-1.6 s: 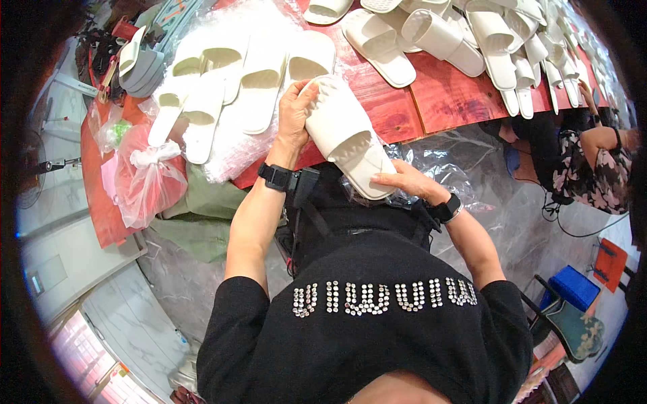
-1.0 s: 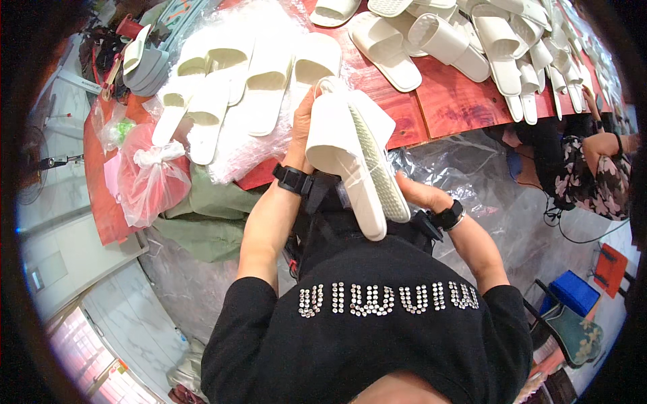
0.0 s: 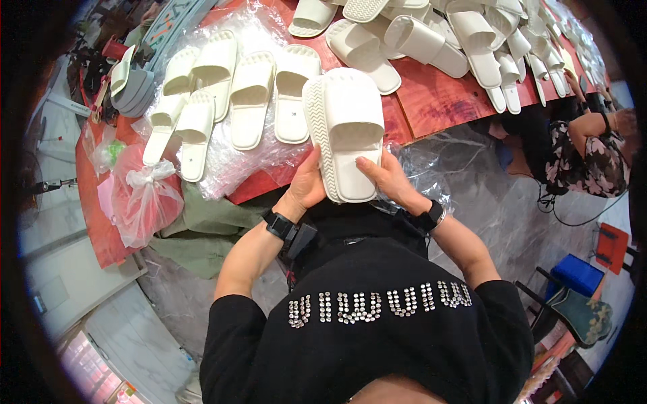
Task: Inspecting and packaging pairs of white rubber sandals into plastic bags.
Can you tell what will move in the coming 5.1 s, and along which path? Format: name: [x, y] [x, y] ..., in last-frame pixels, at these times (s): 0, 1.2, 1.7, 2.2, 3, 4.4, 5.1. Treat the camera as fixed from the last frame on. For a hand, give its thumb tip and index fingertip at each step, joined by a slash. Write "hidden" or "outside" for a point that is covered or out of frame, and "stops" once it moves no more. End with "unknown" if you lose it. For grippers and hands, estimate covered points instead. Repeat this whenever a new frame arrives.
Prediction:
white rubber sandal: [316, 136] [329, 120] [339, 132] [328, 114] [343, 118] stops
white rubber sandal: [354, 134] [377, 131] [382, 129] [372, 126] [391, 123] [388, 110] [388, 110]
white rubber sandal: [250, 100] [250, 100] [250, 100] [250, 100] [250, 100] [363, 63] [289, 64]
white rubber sandal: [294, 93] [294, 93] [294, 93] [294, 93] [294, 93] [315, 86] [334, 72]
left hand: [316, 141]/[345, 137] [335, 153]/[322, 128] [337, 157]/[326, 137] [338, 148]/[321, 117] [286, 112]/[285, 105] [331, 104]/[337, 88] [307, 69]/[305, 64]
right hand: [360, 158]/[354, 146] [382, 147]/[377, 148] [379, 153]/[376, 150] [370, 160]/[366, 150] [395, 138]/[393, 154] [402, 144]/[387, 160] [385, 158]/[380, 163]

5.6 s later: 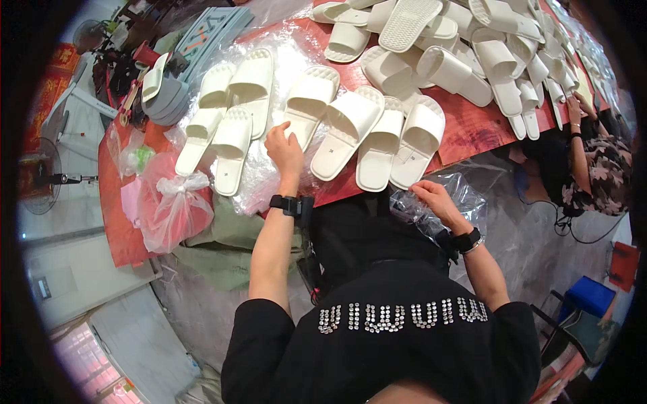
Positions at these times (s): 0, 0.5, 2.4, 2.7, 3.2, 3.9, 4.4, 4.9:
white rubber sandal: [306, 107] [306, 107] [303, 108] [306, 106] [321, 84] [301, 125] [294, 116] [294, 111]
white rubber sandal: [347, 132] [347, 132] [352, 130] [351, 120] [346, 118] [346, 132] [336, 122] [334, 123]
left hand: [293, 136]/[288, 124] [287, 139]/[281, 128] [330, 114]/[325, 108] [327, 108]/[323, 106] [323, 102]/[326, 100] [313, 124]/[308, 126] [318, 118]/[312, 114] [317, 119]/[310, 117]
right hand: [413, 188]/[409, 193] [398, 191]/[396, 196] [395, 192]/[392, 197] [395, 193]/[393, 197] [382, 193]/[379, 189] [427, 183]/[422, 183] [476, 178]/[472, 176] [437, 187]/[436, 181]

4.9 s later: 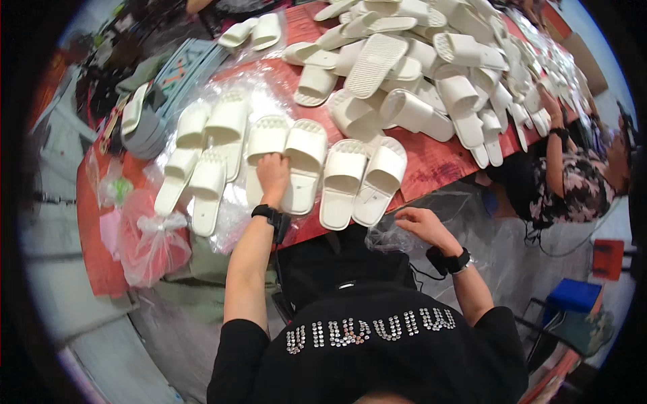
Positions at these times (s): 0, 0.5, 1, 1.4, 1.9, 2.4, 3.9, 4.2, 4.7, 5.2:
white rubber sandal: [265, 154] [289, 122] [325, 119] [305, 121] [310, 125] [364, 161] [262, 165] [265, 151] [274, 152] [274, 152]
white rubber sandal: [302, 165] [326, 141] [371, 142] [357, 141] [342, 145] [320, 145] [303, 165] [311, 158] stops
left hand: [286, 161]/[280, 160] [303, 139]/[300, 138] [343, 137]/[339, 135] [333, 138]/[327, 136] [317, 136]/[317, 143] [321, 163]/[331, 157] [287, 165]/[283, 164] [290, 160]/[287, 160] [259, 147]/[259, 142] [202, 193]/[201, 164]
right hand: [400, 222]/[399, 216] [388, 229]/[388, 223] [386, 229]/[384, 225] [380, 232]/[379, 228] [377, 235]/[376, 231] stops

